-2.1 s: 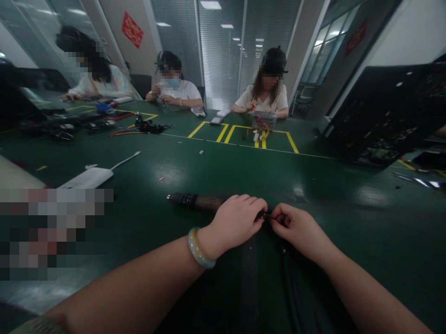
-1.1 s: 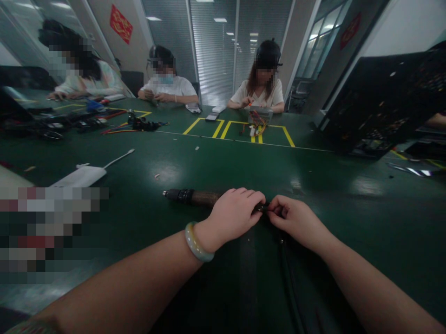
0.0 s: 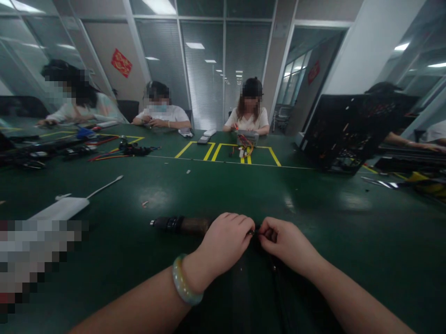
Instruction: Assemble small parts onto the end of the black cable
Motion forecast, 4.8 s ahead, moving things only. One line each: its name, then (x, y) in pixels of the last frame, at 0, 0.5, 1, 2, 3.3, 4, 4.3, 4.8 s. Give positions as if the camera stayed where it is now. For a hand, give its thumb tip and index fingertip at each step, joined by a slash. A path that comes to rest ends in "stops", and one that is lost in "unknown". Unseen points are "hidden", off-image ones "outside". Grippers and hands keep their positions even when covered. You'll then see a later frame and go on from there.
black cable: (277, 289) (276, 282) stops

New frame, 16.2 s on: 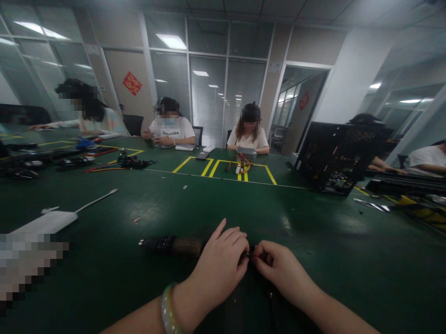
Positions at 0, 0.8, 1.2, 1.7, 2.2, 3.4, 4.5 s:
black cable: (272, 307) (273, 307) (275, 312) (276, 317) (276, 322) outside outside

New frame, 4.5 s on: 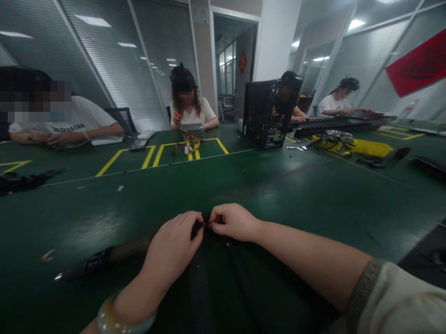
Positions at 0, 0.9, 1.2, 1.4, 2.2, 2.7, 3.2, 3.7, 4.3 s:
black cable: (237, 276) (246, 275) (247, 272) (246, 272) (242, 272) (240, 276) (238, 272) stops
left hand: (198, 228)/(202, 223) (200, 231)/(202, 227) (201, 231)/(201, 227) (201, 231)/(201, 226) (201, 232)/(204, 225) (197, 236)/(203, 224) (194, 237)/(203, 225) (198, 234)/(203, 225) (198, 232)/(202, 224)

